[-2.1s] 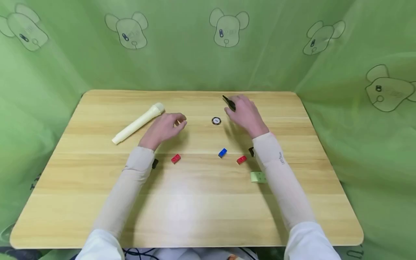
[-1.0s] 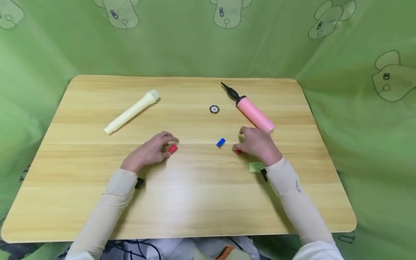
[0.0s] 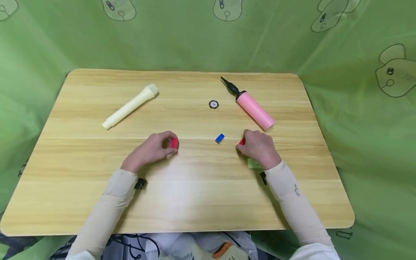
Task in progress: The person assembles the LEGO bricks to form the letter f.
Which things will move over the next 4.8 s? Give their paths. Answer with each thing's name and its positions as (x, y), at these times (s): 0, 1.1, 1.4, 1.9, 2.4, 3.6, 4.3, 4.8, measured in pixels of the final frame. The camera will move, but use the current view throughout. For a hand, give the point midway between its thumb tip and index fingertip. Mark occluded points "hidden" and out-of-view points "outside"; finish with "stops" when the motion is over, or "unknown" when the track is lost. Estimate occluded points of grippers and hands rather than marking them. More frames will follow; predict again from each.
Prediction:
red LEGO brick: (174, 144) (200, 145) (204, 144) (206, 143) (206, 142) (207, 141) (205, 139) (196, 149)
red LEGO brick: (242, 142) (221, 135) (213, 141) (213, 141) (212, 141) (213, 139) (209, 137) (195, 145)
left hand: (188, 147) (213, 146) (216, 146) (219, 145) (219, 144) (220, 142) (217, 141) (207, 143)
right hand: (252, 146) (230, 136) (223, 142) (222, 143) (221, 142) (222, 141) (218, 139) (205, 143)

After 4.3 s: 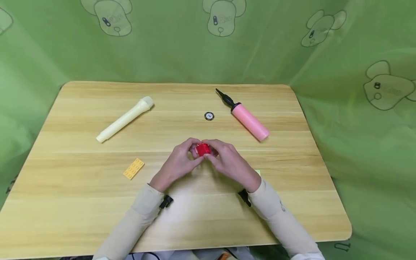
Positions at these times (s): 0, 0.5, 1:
red LEGO brick: (200, 150) (191, 160) (176, 159)
red LEGO brick: (205, 149) (191, 157) (175, 156)
left hand: (213, 152) (203, 154) (188, 153)
right hand: (214, 150) (201, 155) (185, 155)

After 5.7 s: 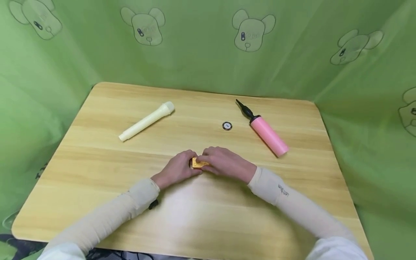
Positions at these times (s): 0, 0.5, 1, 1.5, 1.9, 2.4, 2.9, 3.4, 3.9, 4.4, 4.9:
blue LEGO brick: (231, 160) (231, 160) (231, 160) (231, 160) (231, 160) (231, 160) (232, 160) (215, 155) (206, 165) stops
right hand: (211, 166) (212, 168) (212, 168) (213, 169) (216, 165) (233, 152) (241, 163) (225, 158) (216, 167) stops

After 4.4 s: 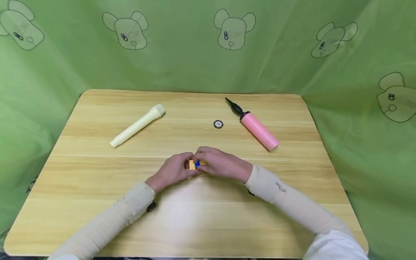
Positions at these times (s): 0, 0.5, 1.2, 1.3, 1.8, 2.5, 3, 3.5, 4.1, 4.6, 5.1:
light green LEGO plate: (260, 185) (260, 185) (260, 185) (260, 185) (260, 185) (260, 185) (260, 183) (258, 182) (261, 177) (257, 174) (233, 165)
right hand: (206, 167) (206, 167) (207, 167) (207, 167) (209, 165) (263, 157) (267, 180) (263, 181) (263, 180) (266, 176) (239, 165)

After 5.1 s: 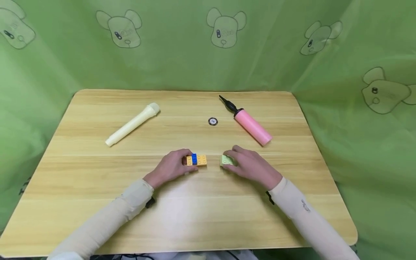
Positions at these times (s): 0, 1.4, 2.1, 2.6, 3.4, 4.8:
yellow LEGO plate: (198, 160) (190, 160) (190, 160) (190, 160) (196, 149) (199, 146)
blue LEGO brick: (194, 159) (194, 164) (194, 163) (196, 157) (199, 147) (198, 143)
light green LEGO plate: (228, 160) (197, 157) (197, 156) (197, 157) (205, 139) (201, 137)
left hand: (206, 163) (205, 163) (205, 162) (205, 163) (208, 152) (207, 156)
right hand: (234, 160) (204, 158) (203, 158) (203, 158) (210, 140) (209, 137)

